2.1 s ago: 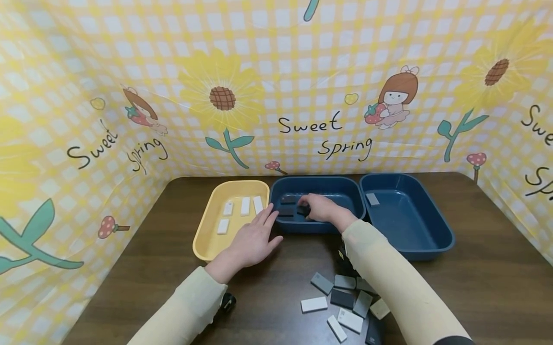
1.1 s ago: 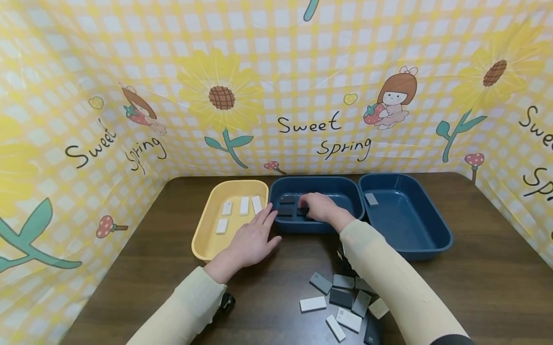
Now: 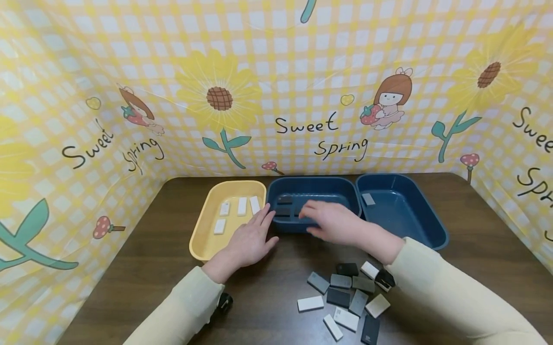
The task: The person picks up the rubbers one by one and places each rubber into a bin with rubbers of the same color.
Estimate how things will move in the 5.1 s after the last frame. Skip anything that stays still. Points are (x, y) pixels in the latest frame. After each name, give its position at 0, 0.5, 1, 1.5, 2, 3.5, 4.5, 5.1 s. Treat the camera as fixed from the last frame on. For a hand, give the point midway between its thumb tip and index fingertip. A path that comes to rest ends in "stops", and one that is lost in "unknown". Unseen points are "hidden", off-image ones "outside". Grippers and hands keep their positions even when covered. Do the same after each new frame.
gray rubber: (318, 283) (318, 283) (315, 283) (314, 283) (325, 271) hidden (383, 198) (385, 199)
right hand: (293, 226) (302, 279) (303, 286) (301, 283) (310, 267) unknown

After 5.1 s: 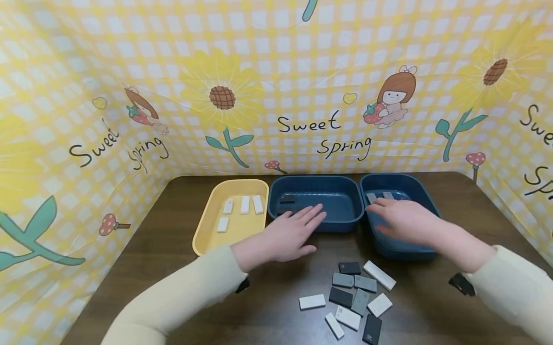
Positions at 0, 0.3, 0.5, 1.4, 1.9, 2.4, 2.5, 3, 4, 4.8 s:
black rubber: (349, 267) (349, 267) (349, 267) (346, 268) (344, 265) (330, 216) (323, 207) (306, 196) stops
left hand: (312, 230) (276, 235) (268, 237) (270, 231) unknown
right hand: (360, 220) (346, 249) (340, 258) (338, 267) (335, 261) (316, 219) (312, 211) (298, 198) (297, 202) (298, 237)

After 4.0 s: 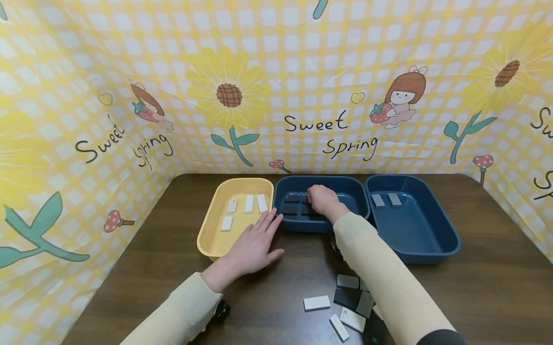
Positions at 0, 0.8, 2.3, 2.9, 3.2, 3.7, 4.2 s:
white rubber: (316, 303) (316, 303) (313, 276) (298, 243) (281, 227) (252, 220) (242, 226)
right hand: (301, 202) (303, 237) (302, 275) (284, 244) (267, 227) (238, 219) (236, 230)

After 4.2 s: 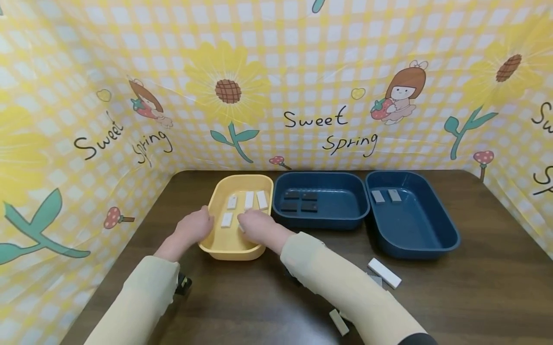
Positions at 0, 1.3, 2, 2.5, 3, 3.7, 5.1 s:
long white rubber: (385, 273) (385, 273) (385, 273) (385, 273) (385, 273) (385, 273) (373, 261)
right hand: (235, 226) (236, 219) (234, 216) (236, 220) (272, 247) (362, 257) (358, 259)

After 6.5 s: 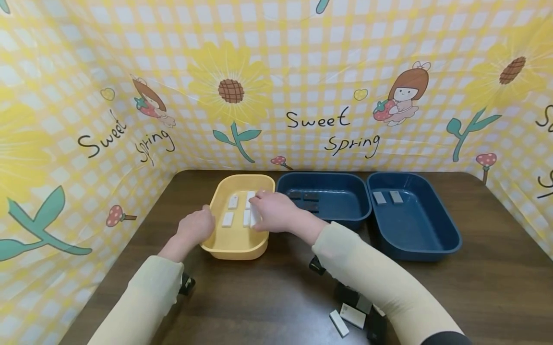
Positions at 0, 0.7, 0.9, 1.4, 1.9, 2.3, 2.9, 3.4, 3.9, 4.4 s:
left hand: (201, 214) (201, 213) (201, 213) (201, 213) (201, 212) (201, 211) (201, 212) (201, 213) (201, 213) (207, 205)
right hand: (244, 214) (252, 220) (251, 218) (249, 216) (247, 215) (252, 213) (306, 249) (333, 277) (334, 278) (339, 271)

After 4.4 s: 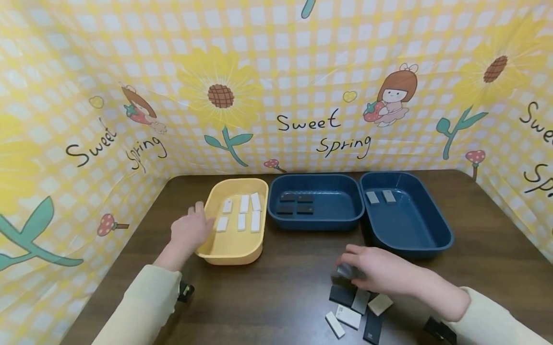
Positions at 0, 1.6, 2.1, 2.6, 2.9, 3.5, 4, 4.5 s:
gray rubber: (347, 272) hidden hidden (404, 197) stops
left hand: (200, 211) (361, 236) (359, 235) (354, 234) (335, 234) (285, 229) (280, 228) unknown

